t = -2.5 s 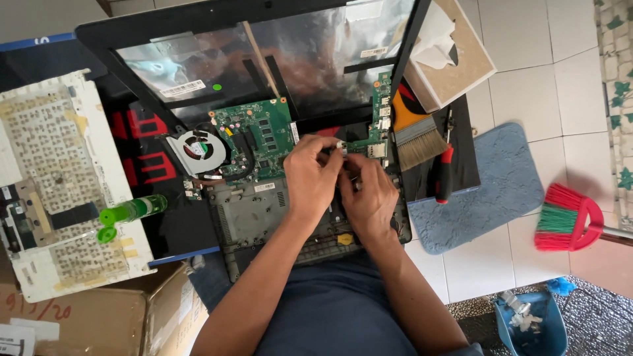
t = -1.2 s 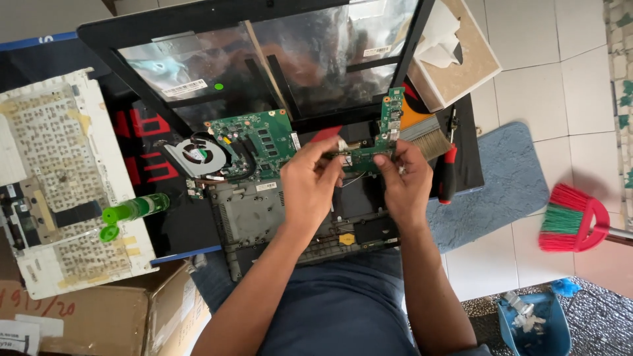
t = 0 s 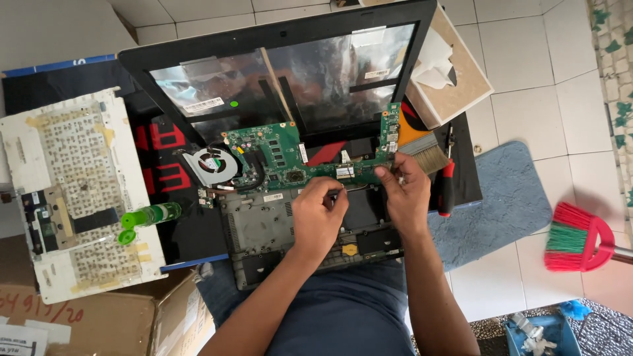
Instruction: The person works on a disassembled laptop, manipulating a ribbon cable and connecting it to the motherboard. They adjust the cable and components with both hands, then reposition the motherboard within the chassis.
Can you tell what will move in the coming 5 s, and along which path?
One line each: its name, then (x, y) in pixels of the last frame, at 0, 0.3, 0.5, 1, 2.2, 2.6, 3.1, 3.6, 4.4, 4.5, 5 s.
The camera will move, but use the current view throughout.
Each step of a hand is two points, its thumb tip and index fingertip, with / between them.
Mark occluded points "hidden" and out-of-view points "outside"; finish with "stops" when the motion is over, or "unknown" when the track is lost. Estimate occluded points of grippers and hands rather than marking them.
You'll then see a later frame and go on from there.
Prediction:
right hand: (373, 167)/(378, 161) (374, 169)/(379, 164) (373, 170)/(380, 165) (376, 176)/(386, 174) (345, 186)/(344, 184) (345, 184)/(348, 179) (348, 186)/(351, 185) (351, 192)/(356, 190) (352, 186)/(346, 189) (348, 186)/(346, 187) (349, 178)/(356, 178)

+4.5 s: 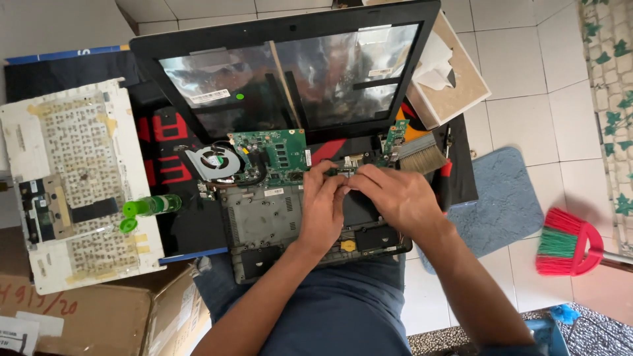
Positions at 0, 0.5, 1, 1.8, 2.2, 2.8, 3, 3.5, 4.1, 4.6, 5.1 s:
left hand: (346, 181)/(348, 186) (351, 184)/(345, 184) (343, 178)/(341, 181) (342, 181)/(343, 180) (320, 187)/(332, 160) (343, 185)/(335, 177) (342, 181)/(335, 174) (338, 175)/(336, 177) (335, 173)/(335, 172) (333, 173)/(335, 175) (338, 174)/(337, 174)
right hand: (353, 180)/(351, 181) (353, 173)/(360, 173) (343, 173)/(355, 167) (349, 178)/(350, 173) (347, 177)/(353, 171) (342, 176)/(348, 171) (344, 176)/(350, 174) (346, 174)/(347, 173) (347, 173)/(345, 170) (354, 169)/(353, 168) (353, 169)/(353, 169)

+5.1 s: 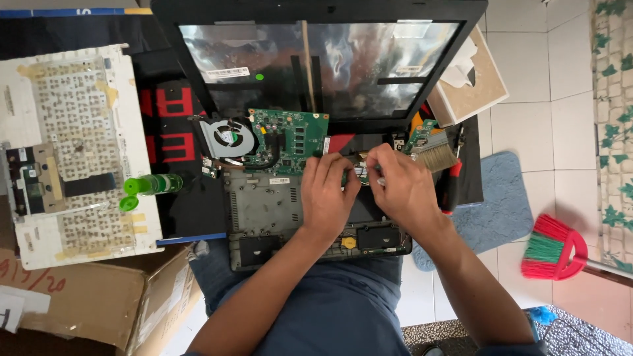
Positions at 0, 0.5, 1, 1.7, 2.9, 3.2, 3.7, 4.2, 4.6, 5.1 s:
green laptop motherboard with fan: (305, 153) (305, 154) (305, 154) (300, 156) (304, 139) (304, 137) (305, 137) (300, 133) stops
thin laptop connector cable: (363, 181) (364, 182) (365, 181) (360, 180) hidden hidden hidden (358, 158) stops
left hand: (352, 168)/(352, 168) (355, 168)/(354, 171) (352, 169)/(354, 173) (344, 171)/(348, 160) (353, 162)/(354, 162) (349, 157)/(353, 156) (348, 151)/(347, 157) stops
right hand: (369, 164)/(370, 164) (372, 162)/(371, 162) (371, 162)/(372, 164) (368, 162)/(369, 163) (360, 175)/(367, 167) (359, 168)/(364, 168) stops

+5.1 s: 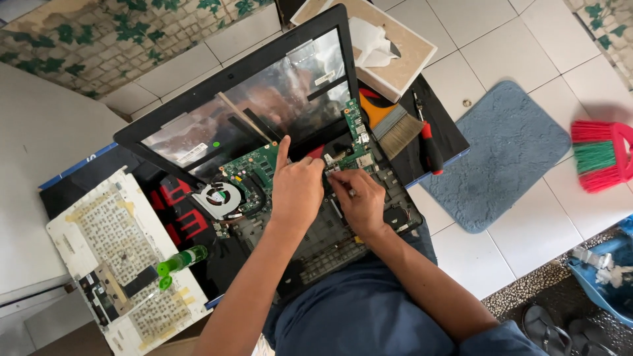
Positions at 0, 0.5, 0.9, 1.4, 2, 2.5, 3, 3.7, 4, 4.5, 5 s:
left hand: (314, 168)/(317, 171) (316, 173)/(320, 173) (317, 175)/(321, 171) (322, 176)/(325, 174) (325, 181)/(325, 179) (331, 182)/(326, 180) (325, 180)/(325, 178) (323, 177)/(323, 179) (325, 177)/(324, 179) (323, 178)/(325, 176) (317, 175)/(320, 172)

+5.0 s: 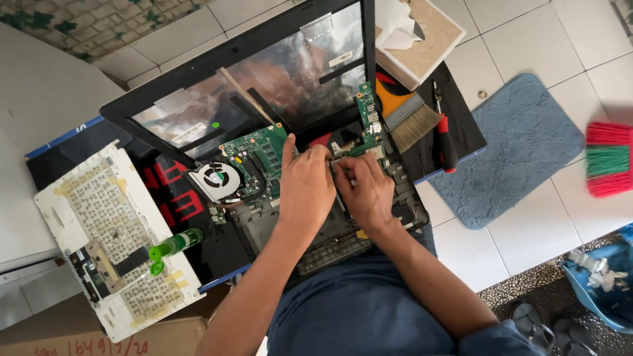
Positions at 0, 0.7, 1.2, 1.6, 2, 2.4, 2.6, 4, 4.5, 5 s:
green laptop motherboard with fan: (273, 156) (273, 156) (275, 157) (275, 157) (273, 157) (270, 160) (271, 160) (271, 163) (269, 166) (291, 172)
thin laptop connector cable: (333, 162) (337, 162) (339, 164) (340, 165) (342, 166) (349, 176) stops
left hand: (325, 163)/(328, 160) (319, 163)/(326, 163) (319, 158)/(323, 171) (319, 156)/(324, 170) (318, 157)/(323, 170) (325, 159)/(324, 168) (326, 160)/(326, 163) (325, 163)/(328, 161) (334, 163)/(328, 165) (281, 180)/(284, 161)
right hand: (339, 165)/(341, 164) (340, 163)/(344, 162) (339, 162)/(344, 162) (339, 163)/(342, 165) (341, 169)/(343, 165) (359, 162)/(372, 152) (364, 154)/(394, 123) (364, 155)/(375, 144) (365, 158)/(374, 148) (368, 157)/(372, 154)

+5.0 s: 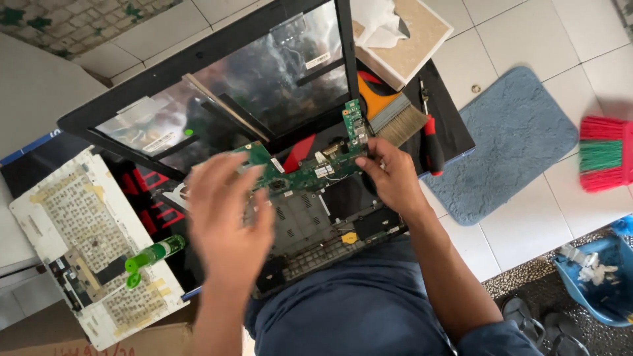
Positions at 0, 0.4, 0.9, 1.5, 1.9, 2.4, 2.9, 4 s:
green laptop motherboard with fan: (274, 175) (269, 175) (270, 186) (265, 184) (264, 182) (277, 173) (260, 183) (267, 180)
left hand: (260, 188)/(262, 168) (210, 205)/(185, 168) (192, 202)/(194, 195) (193, 203)/(185, 190) (191, 199)/(184, 188) (148, 202)/(143, 188) (149, 220)/(133, 190) (193, 229)/(167, 217)
right hand: (353, 159)/(357, 155) (354, 157)/(355, 156) (362, 155)/(365, 158) (370, 139)/(356, 141) (368, 149)/(361, 140) (368, 148)/(362, 136) (368, 146)/(362, 133) (367, 148)/(362, 138)

